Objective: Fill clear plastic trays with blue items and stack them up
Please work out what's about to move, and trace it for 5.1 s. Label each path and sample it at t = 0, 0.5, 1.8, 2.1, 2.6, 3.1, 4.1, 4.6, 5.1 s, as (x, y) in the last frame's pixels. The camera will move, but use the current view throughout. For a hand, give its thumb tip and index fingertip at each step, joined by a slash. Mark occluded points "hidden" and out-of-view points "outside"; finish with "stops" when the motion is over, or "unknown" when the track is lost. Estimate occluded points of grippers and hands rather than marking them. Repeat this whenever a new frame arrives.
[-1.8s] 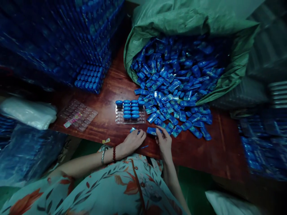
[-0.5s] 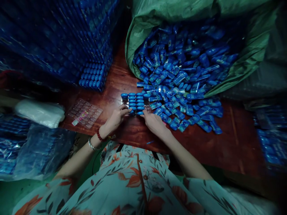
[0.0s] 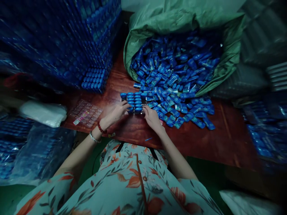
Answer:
small blue packaged item: (130, 110) (134, 125) (127, 111) stops
small blue packaged item: hidden hidden (139, 129) (139, 129) (139, 129) (139, 129) (142, 128) (123, 111) (116, 97)
small blue packaged item: hidden hidden hidden hidden hidden hidden (158, 121) (150, 97) (142, 102)
left hand: (128, 110)/(133, 108) (130, 120)/(132, 118) (122, 116)/(127, 113) (121, 116)/(126, 114) (121, 116)/(126, 114) (138, 102)/(136, 91) (144, 135)/(142, 122) (122, 113)/(121, 111) (116, 100)/(117, 99)
right hand: (143, 108)/(140, 107) (150, 115)/(147, 112) (128, 111)/(127, 108) (128, 111)/(126, 111) (126, 111)/(125, 111) (157, 101)/(153, 98) (160, 124)/(157, 118) (153, 99)/(151, 97) (145, 103)/(141, 101)

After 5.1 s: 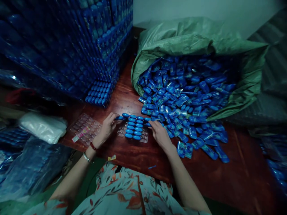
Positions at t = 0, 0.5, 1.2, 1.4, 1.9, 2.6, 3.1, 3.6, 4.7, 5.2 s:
small blue packaged item: (120, 118) (124, 118) (125, 117) (126, 117) hidden hidden hidden hidden hidden hidden
small blue packaged item: hidden hidden hidden hidden (145, 107) (117, 110) (119, 124) (124, 124) hidden hidden
small blue packaged item: hidden hidden hidden hidden (162, 113) (161, 130) (149, 127) (145, 126) stops
small blue packaged item: hidden hidden hidden hidden hidden hidden hidden hidden (159, 118) (148, 131)
left hand: (120, 120)/(121, 119) (122, 120)/(126, 122) (122, 121)/(129, 121) (124, 122)/(130, 121) (142, 111)/(139, 110) (119, 109)/(121, 106) (118, 126)/(121, 119) (124, 127)/(127, 128) unknown
right hand: (151, 126)/(146, 122) (152, 127)/(147, 122) (153, 123)/(149, 120) (147, 123)/(145, 122) (157, 113)/(160, 111) (166, 132)/(164, 127) (153, 130)/(149, 128) (149, 129)/(143, 129) (160, 121)/(157, 116) (153, 134)/(148, 129)

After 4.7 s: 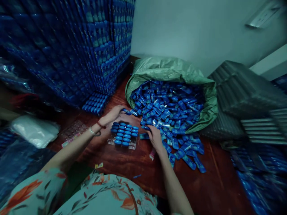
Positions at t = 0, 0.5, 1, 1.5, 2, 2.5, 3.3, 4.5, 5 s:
small blue packaged item: (145, 128) (135, 139) (132, 137) stops
small blue packaged item: hidden hidden hidden (144, 136) (146, 134) (127, 156) (110, 137) stops
small blue packaged item: hidden hidden hidden (146, 143) (148, 159) (143, 148) (132, 140) stops
small blue packaged item: hidden (134, 113) (134, 113) (134, 113) (134, 113) (134, 113) (134, 113) (134, 112) (116, 112)
right hand: (147, 131)/(144, 126) (139, 142)/(136, 138) (135, 140)/(131, 139) (148, 142)/(147, 136) (151, 160)/(150, 155) (147, 151)/(145, 147) (133, 142)/(130, 143) (141, 155)/(140, 146) (138, 156)/(139, 152)

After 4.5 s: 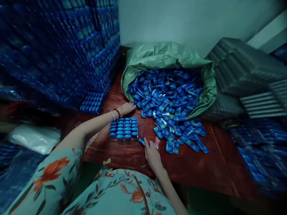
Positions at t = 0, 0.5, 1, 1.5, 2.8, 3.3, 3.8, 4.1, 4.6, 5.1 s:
clear plastic tray: (124, 130) (124, 130) (124, 130) (124, 130) (120, 129) (86, 98) (86, 96) stops
clear plastic tray: (90, 140) (90, 140) (90, 140) (90, 140) (90, 140) (90, 140) (90, 140) (81, 139) (135, 153) (137, 154)
small blue packaged item: (134, 106) (115, 108) (98, 137) (111, 138) hidden hidden hidden hidden hidden hidden
small blue packaged item: (143, 142) (142, 146) (136, 138) (135, 137) hidden hidden hidden hidden hidden hidden
left hand: (132, 108)/(134, 108) (115, 107)/(116, 102) (97, 137)/(96, 131) (107, 141)/(113, 138) (106, 133)/(104, 124) (95, 107)/(75, 109) (93, 115)/(78, 110) (96, 143)/(96, 135) (138, 157)/(141, 146) (135, 119)/(135, 112)
right hand: (146, 147)/(144, 138) (143, 147)/(144, 144) (139, 139)/(135, 135) (139, 139)/(135, 139) (129, 120)/(129, 112) unknown

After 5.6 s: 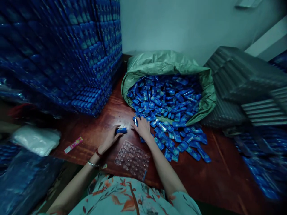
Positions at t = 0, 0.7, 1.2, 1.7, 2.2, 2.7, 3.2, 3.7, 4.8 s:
small blue packaged item: (122, 130) (134, 144) (135, 143) (131, 145) (131, 147) (130, 147) (126, 145) stops
small blue packaged item: (135, 122) (148, 141) (149, 145) (138, 148) (137, 148) (136, 148) (134, 146) stops
small blue packaged item: hidden hidden hidden hidden hidden (141, 126) (141, 125) (118, 130) (125, 148)
small blue packaged item: hidden (142, 137) (142, 137) (142, 137) (142, 137) (142, 137) (141, 137) (140, 161) (133, 149)
left hand: (123, 132)/(122, 126) (132, 144)/(135, 143) (131, 143)/(133, 143) (125, 146)/(129, 148) (126, 151)/(130, 150) (127, 152)/(130, 151) (139, 129)/(143, 128) (119, 133)/(120, 128) (123, 135)/(125, 134)
right hand: (133, 124)/(136, 118) (152, 140)/(152, 136) (151, 148)/(150, 143) (145, 156)/(137, 147) (138, 151)/(134, 149) (137, 152)/(133, 148) (141, 139)/(145, 135) (144, 163)/(142, 158) (146, 140)/(146, 136)

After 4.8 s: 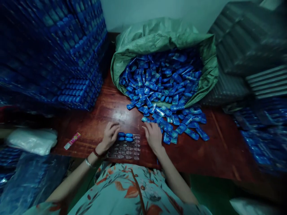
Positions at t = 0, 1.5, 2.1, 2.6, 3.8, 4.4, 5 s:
handful of blue packaged items: hidden hidden (153, 116) (123, 121) (124, 108) stops
small blue packaged item: hidden hidden hidden hidden (111, 147) (121, 149) (120, 148)
small blue packaged item: hidden hidden hidden hidden (140, 120) (130, 148) (128, 147)
left hand: (119, 126)/(122, 125) (117, 150)/(125, 146) (121, 147)/(126, 141) (108, 129)/(110, 125) (105, 150)/(108, 144) (121, 155)/(126, 147) (119, 122)/(120, 119)
right hand: (144, 128)/(144, 123) (129, 150)/(124, 146) (146, 115)/(151, 107) (129, 117)/(124, 113) (142, 124)/(140, 119) (136, 150)/(131, 147) (126, 151)/(125, 151)

